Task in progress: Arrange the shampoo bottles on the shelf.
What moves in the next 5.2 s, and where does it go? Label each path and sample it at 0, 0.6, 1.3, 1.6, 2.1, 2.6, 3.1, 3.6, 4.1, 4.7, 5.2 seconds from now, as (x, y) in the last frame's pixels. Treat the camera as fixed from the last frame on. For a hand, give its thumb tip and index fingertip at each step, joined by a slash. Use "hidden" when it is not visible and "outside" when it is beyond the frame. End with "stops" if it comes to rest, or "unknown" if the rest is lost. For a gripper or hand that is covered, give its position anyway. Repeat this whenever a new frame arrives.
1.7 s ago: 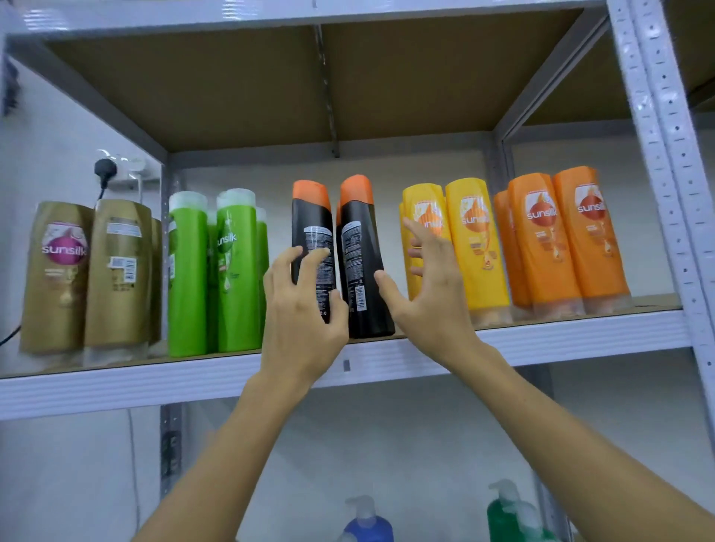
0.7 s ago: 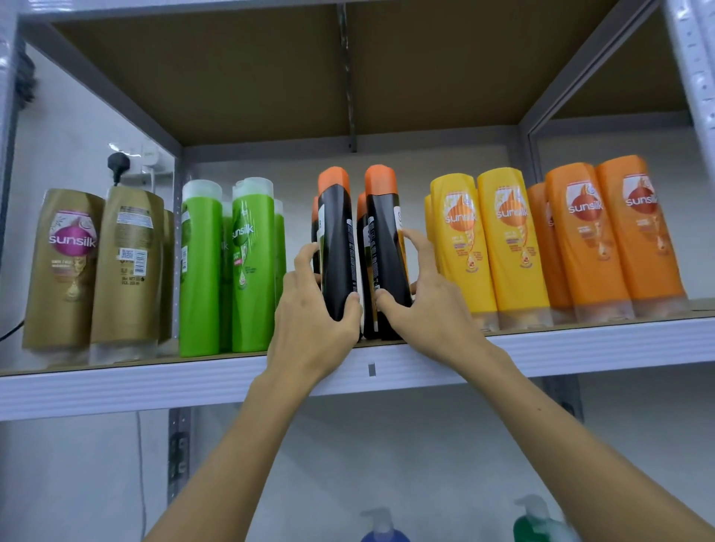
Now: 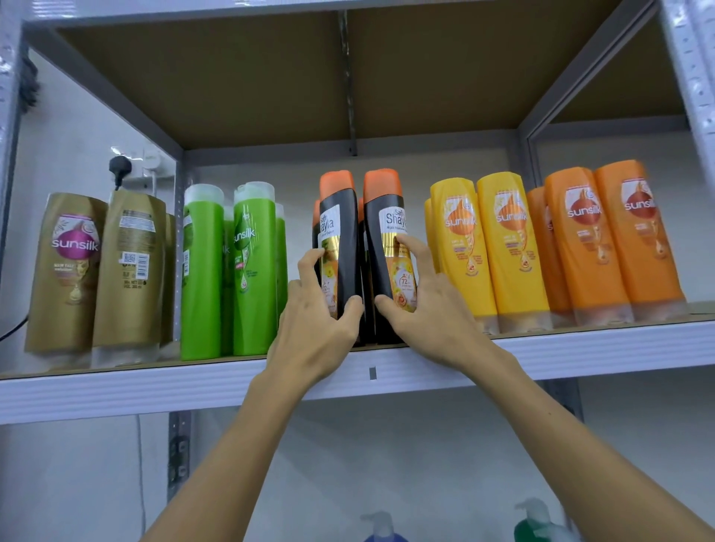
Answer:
left hand: (356, 298)/(326, 250) (355, 309)/(333, 248) (357, 320)/(324, 255) (355, 322)/(321, 257) (356, 325)/(324, 257) (358, 327)/(325, 257) (336, 318)/(314, 270) (211, 299)/(188, 258) (210, 302)/(187, 263) (202, 304)/(170, 267) (213, 304)/(180, 262)
right hand: (376, 294)/(397, 231) (377, 314)/(400, 238) (378, 327)/(400, 241) (379, 330)/(398, 242) (380, 330)/(397, 242) (380, 331)/(397, 243) (382, 291)/(404, 238) (244, 279)/(271, 224) (247, 310)/(266, 241) stops

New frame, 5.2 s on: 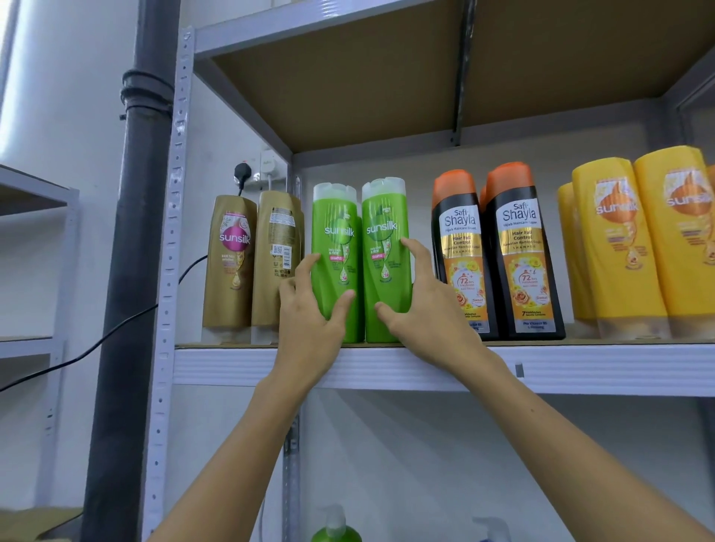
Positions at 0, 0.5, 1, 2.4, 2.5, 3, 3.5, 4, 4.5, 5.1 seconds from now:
left hand: (348, 292)/(319, 253) (349, 298)/(316, 260) (346, 298)/(322, 257) (347, 300)/(325, 256) (347, 300)/(325, 256) (349, 300)/(326, 256) (348, 301)/(328, 260) (346, 301)/(327, 263) (257, 290)/(243, 268) (236, 302)/(218, 261)
right hand: (379, 304)/(403, 235) (372, 307)/(404, 235) (376, 306)/(406, 238) (373, 312)/(400, 240) (373, 312)/(401, 240) (376, 312)/(401, 241) (377, 312)/(402, 242) (374, 303)/(399, 238) (315, 276)/(337, 217) (235, 306)/(273, 255)

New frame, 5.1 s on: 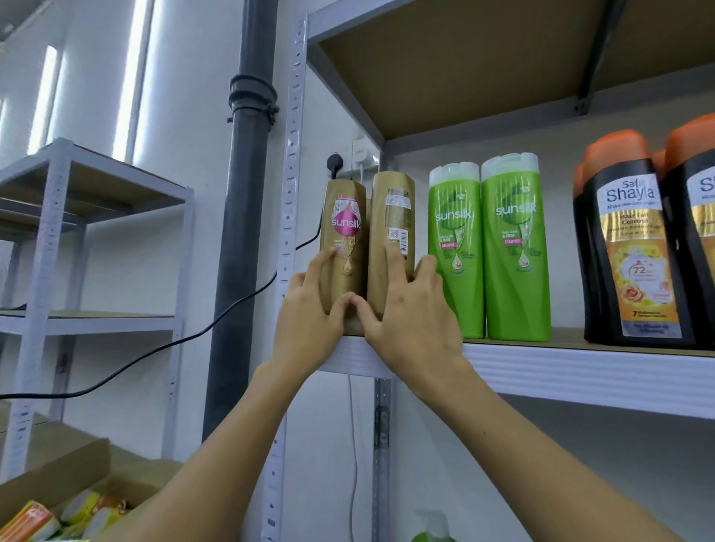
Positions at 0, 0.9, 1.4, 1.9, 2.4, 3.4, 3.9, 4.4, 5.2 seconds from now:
gold Sunsilk bottle: (392, 250) (391, 251) (385, 254) (385, 255) (381, 256) stops
left hand: (350, 288)/(333, 246) (348, 292)/(329, 245) (344, 292)/(330, 247) (348, 290)/(330, 249) (345, 291)/(326, 249) (341, 291)/(320, 254) (343, 292)/(322, 256) (345, 296)/(323, 259) (338, 308)/(324, 274)
right hand: (354, 291)/(391, 239) (370, 294)/(402, 233) (373, 301)/(403, 235) (369, 304)/(400, 243) (373, 304)/(400, 244) (363, 308)/(398, 246) (364, 307)/(395, 243) (365, 307)/(395, 242) (368, 308)/(392, 256)

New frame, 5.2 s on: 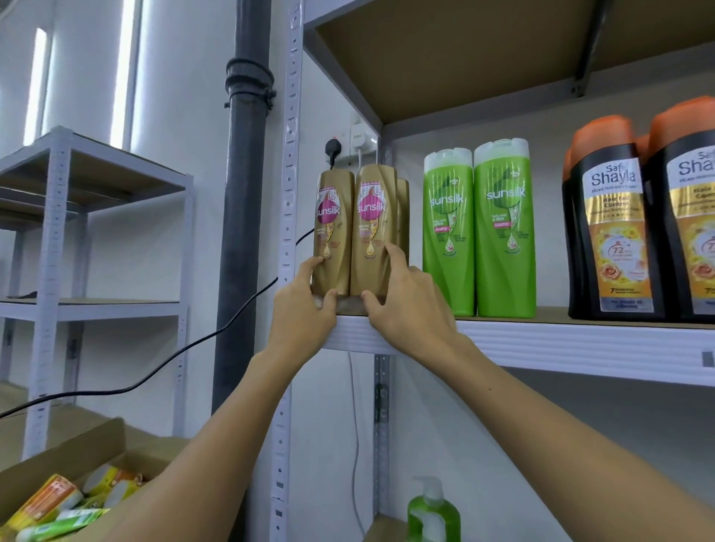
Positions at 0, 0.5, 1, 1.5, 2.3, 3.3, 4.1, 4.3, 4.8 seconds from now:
left hand: (338, 290)/(324, 258) (355, 335)/(358, 317) outside/(590, 506) outside outside outside outside outside outside
right hand: (365, 289)/(387, 239) (431, 360)/(442, 306) outside outside outside outside outside outside outside

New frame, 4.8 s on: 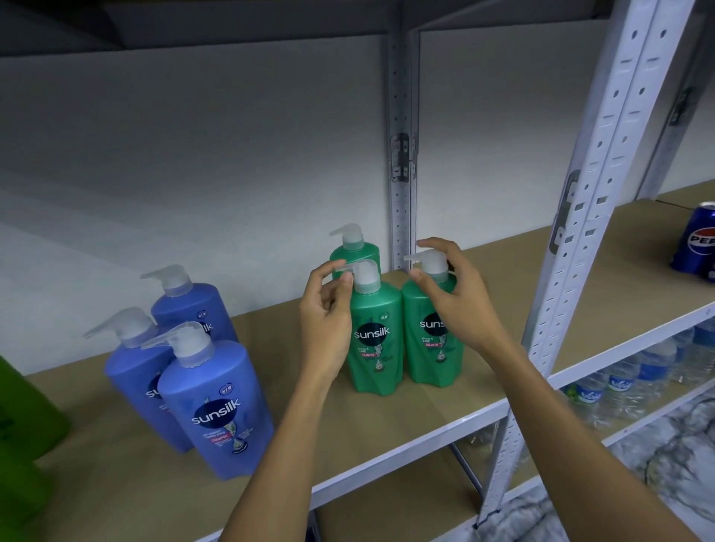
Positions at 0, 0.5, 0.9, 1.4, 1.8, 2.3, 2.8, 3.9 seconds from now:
teal green Sunsilk pump bottle: (433, 329) (438, 330) (439, 326) (438, 325) (421, 327) (401, 330) (392, 334) (392, 336)
teal green Sunsilk pump bottle: (373, 336) (373, 338) (376, 317) (373, 310) (368, 310) (357, 310) (352, 307) (354, 315)
left hand: (347, 275)/(347, 265) (369, 339)/(349, 291) (376, 321)/(352, 276) (370, 314)/(348, 272) (357, 312)/(343, 275) (345, 298)/(346, 273) (335, 296)/(344, 278) (309, 392)/(314, 367)
right hand: (414, 270)/(418, 246) (429, 331)/(448, 279) (434, 331)/(448, 278) (436, 329)/(449, 271) (420, 336)/(432, 275) (403, 339)/(412, 281) (394, 343)/(403, 282) (378, 373)/(387, 330)

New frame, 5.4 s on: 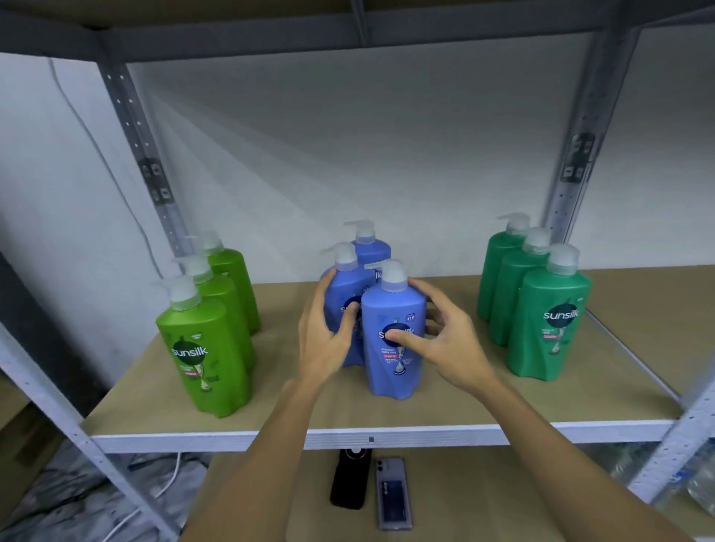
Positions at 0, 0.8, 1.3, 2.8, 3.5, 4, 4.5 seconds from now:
blue Sunsilk pump bottle: (393, 338) (413, 333) (413, 334) (408, 334) (418, 330) stops
blue Sunsilk pump bottle: (349, 313) (364, 306) (368, 305) (366, 306) (354, 323) (357, 332) (357, 333)
left hand: (354, 301)/(336, 269) (363, 299)/(350, 268) (367, 296)/(353, 263) (356, 290)/(351, 265) (348, 309)/(337, 278) (354, 311)/(335, 275) (329, 267)/(334, 266)
right hand: (389, 334)/(405, 282) (413, 330)/(424, 279) (413, 331)/(423, 281) (406, 333)/(418, 280) (418, 326)/(429, 276) (414, 316)/(428, 267) (397, 263)/(399, 261)

